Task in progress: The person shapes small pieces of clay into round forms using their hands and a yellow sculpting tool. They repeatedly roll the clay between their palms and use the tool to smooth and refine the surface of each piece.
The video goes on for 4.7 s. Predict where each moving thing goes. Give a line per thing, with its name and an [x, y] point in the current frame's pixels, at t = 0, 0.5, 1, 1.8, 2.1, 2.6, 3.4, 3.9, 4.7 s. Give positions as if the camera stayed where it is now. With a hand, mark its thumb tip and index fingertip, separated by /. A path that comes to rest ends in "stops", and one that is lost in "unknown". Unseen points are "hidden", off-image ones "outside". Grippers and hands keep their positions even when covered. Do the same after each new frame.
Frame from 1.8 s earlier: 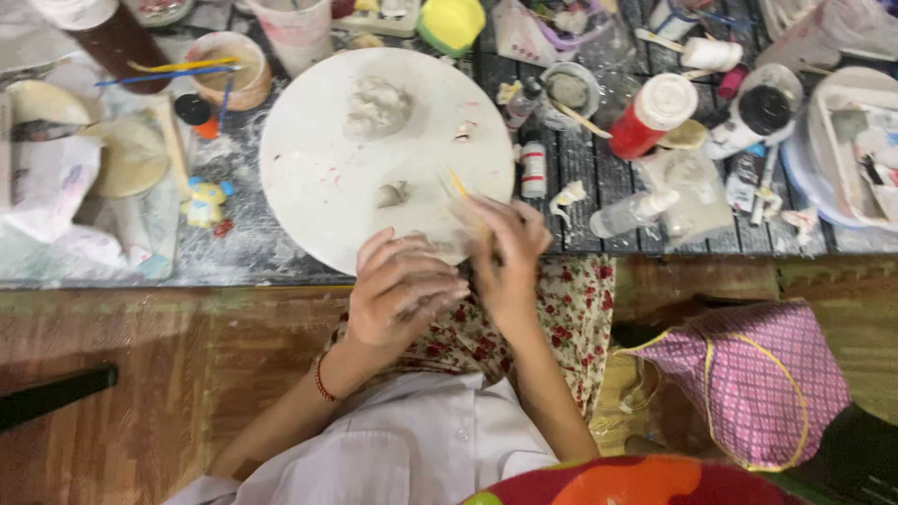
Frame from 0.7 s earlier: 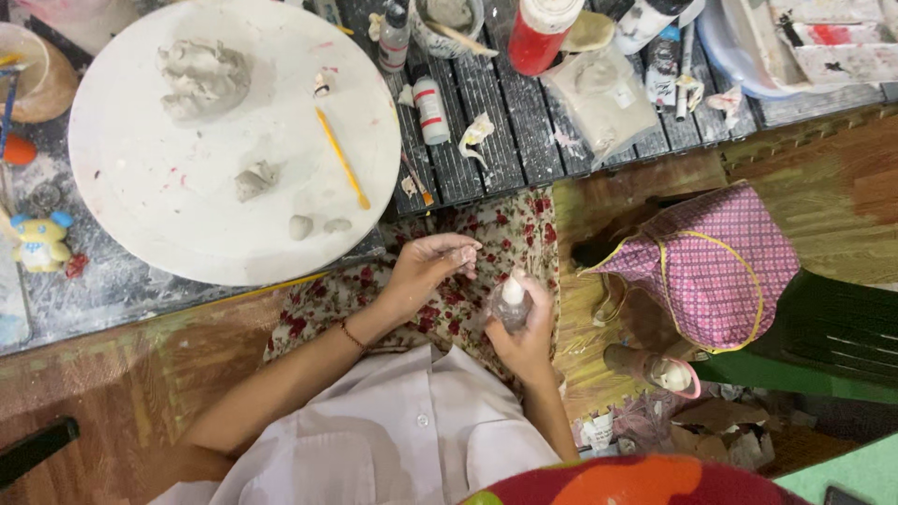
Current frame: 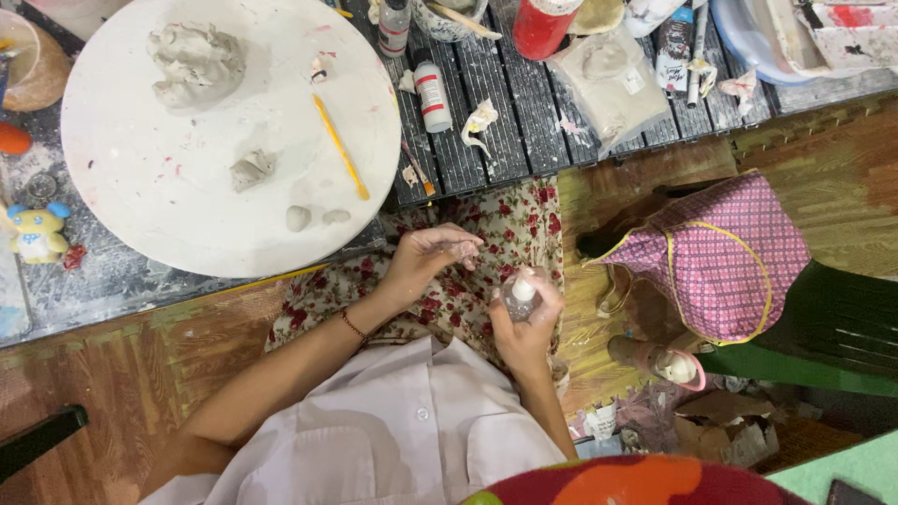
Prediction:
yellow sculpting tool: [340, 146] [340, 146] [340, 146] [340, 146] [340, 146] [338, 166] [432, 241] [399, 262] [396, 263]
clear spray bottle: [522, 295] [572, 218] [523, 143] stops
left hand: [466, 249]/[478, 245] [474, 251]/[485, 245] [432, 226]/[447, 222] [404, 249]/[423, 229] [407, 243]/[424, 227] [405, 234]/[420, 246] [396, 233]/[412, 223] stops
right hand: [496, 295]/[532, 275] [543, 207]/[615, 186] [486, 141]/[562, 130] [294, 259]/[271, 226] [293, 254]/[274, 218] [279, 185]/[282, 165] [365, 261]/[387, 250] [330, 281]/[342, 277] [323, 277]/[336, 281]

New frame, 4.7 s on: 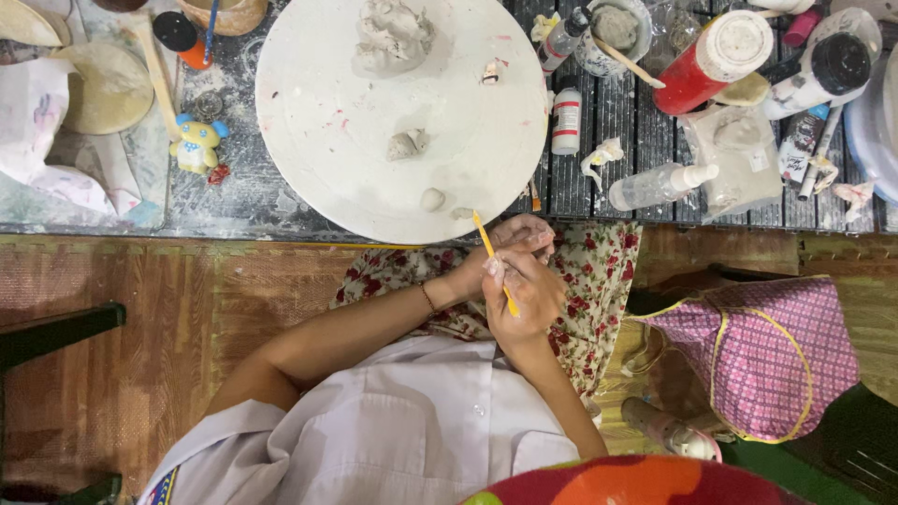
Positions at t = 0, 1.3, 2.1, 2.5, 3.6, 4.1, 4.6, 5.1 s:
yellow sculpting tool: [495, 262] [537, 238] [540, 218] [577, 241] [597, 286] [631, 268] [521, 107] [507, 113]
left hand: [541, 236]/[547, 234] [530, 241]/[545, 234] [531, 238]/[548, 225] [541, 239]/[556, 239] [556, 264]/[572, 261] [546, 253]/[567, 252] [547, 255]/[564, 254] [548, 260]/[569, 263]
right hand: [491, 262]/[504, 269] [541, 245]/[554, 250] [539, 224]/[548, 227] [581, 246]/[595, 253] [613, 282]/[613, 292] [645, 267]/[654, 276] [533, 155]/[535, 111] [569, 268]/[578, 248]

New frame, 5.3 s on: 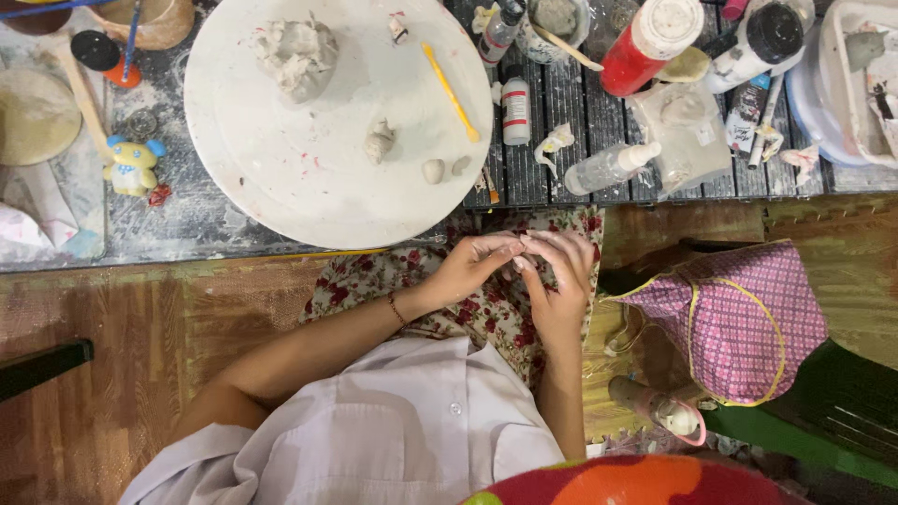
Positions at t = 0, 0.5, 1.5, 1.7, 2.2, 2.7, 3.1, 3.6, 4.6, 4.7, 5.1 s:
tiny clay piece: hidden hidden hidden hidden [538, 259] [554, 254] [554, 258] [557, 275] [535, 259] [535, 259] [540, 272]
left hand: [512, 249]/[529, 250] [520, 258]/[537, 262] [516, 251]/[531, 253] [515, 256]/[528, 257] [523, 259]/[538, 258] [506, 227]/[548, 246] [514, 233]/[546, 251] [513, 234]/[546, 251] [511, 233]/[543, 249] [513, 232]/[544, 249] [507, 229]/[560, 251]
right hand: [518, 262]/[528, 244] [530, 260]/[535, 251] [521, 264]/[520, 247] [518, 268]/[520, 249] [550, 268]/[553, 259] [554, 269]/[562, 266] [556, 266]/[557, 264] [565, 272]/[561, 271] [540, 265]/[546, 256] [537, 265]/[545, 259] [542, 275]/[543, 266]

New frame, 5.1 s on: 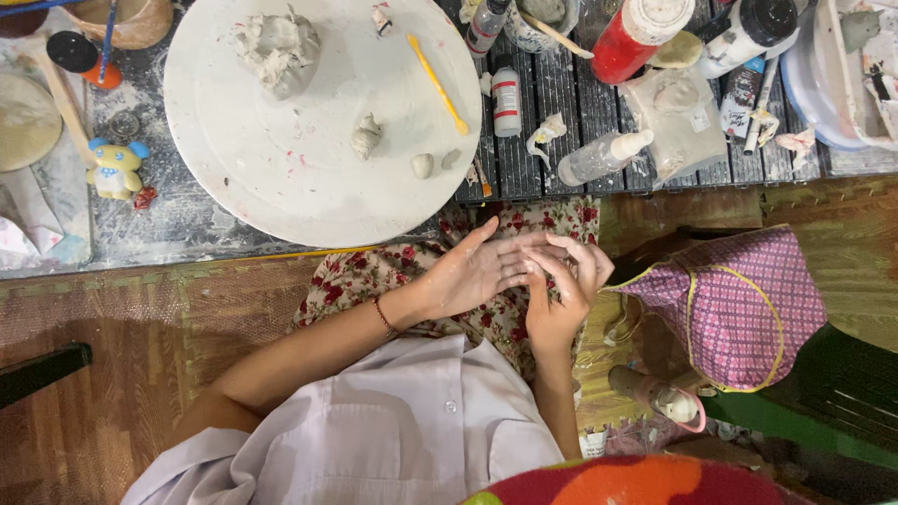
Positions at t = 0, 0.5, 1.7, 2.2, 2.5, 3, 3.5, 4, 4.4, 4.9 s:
tiny clay piece: [528, 261] [532, 272] [544, 298] [544, 296] [544, 296] [545, 296] [544, 293] [545, 292] [546, 297] [543, 301]
left hand: [494, 219]/[547, 239] [519, 281]/[524, 267] [527, 301]/[536, 289] [528, 303]/[539, 293] [531, 302]/[534, 291] [531, 302]/[537, 292] [528, 300]/[534, 292] [530, 297]/[538, 291] [526, 303]/[537, 287] [526, 307]/[534, 292]
right hand: [530, 264]/[530, 255] [531, 275]/[539, 265] [526, 306]/[552, 284] [534, 300]/[552, 292] stops

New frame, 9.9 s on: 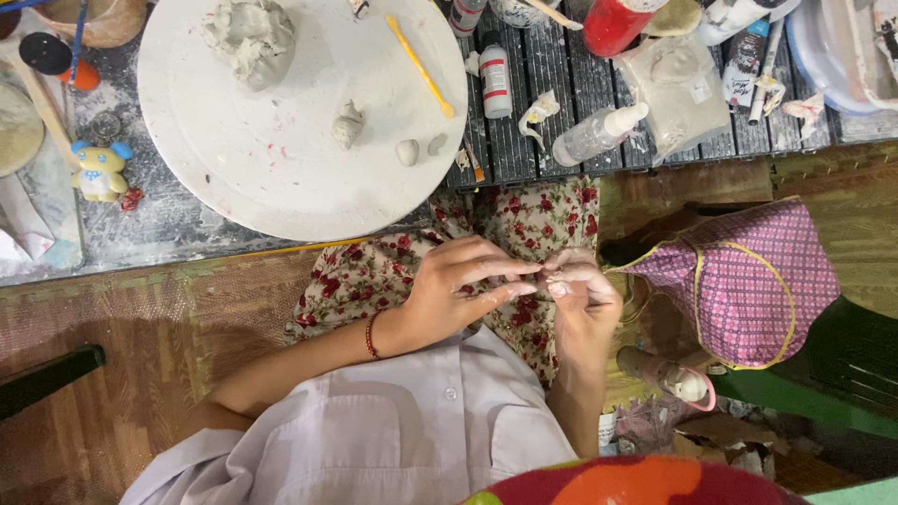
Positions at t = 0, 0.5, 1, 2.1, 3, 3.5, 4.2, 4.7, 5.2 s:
small smooth clay ball: [407, 151] [407, 151] [407, 151] [493, 258] [500, 267] [500, 272] stops
tiny clay piece: [543, 278] [523, 273] [508, 264] [508, 270] hidden hidden hidden hidden hidden
left hand: [521, 293]/[530, 266] [453, 217]/[442, 171] [407, 174]/[388, 99] [468, 280]/[486, 234] [478, 285]/[491, 236] [480, 287]/[491, 253] [476, 291]/[491, 248] [481, 293]/[492, 255] [485, 296]/[490, 262]
right hand: [550, 284]/[555, 281] [525, 276]/[530, 271] [510, 268]/[514, 264] [513, 271]/[528, 264] [503, 281]/[530, 270] [509, 287]/[532, 275] [518, 287]/[536, 278] [518, 287]/[538, 275] [512, 283]/[530, 276]

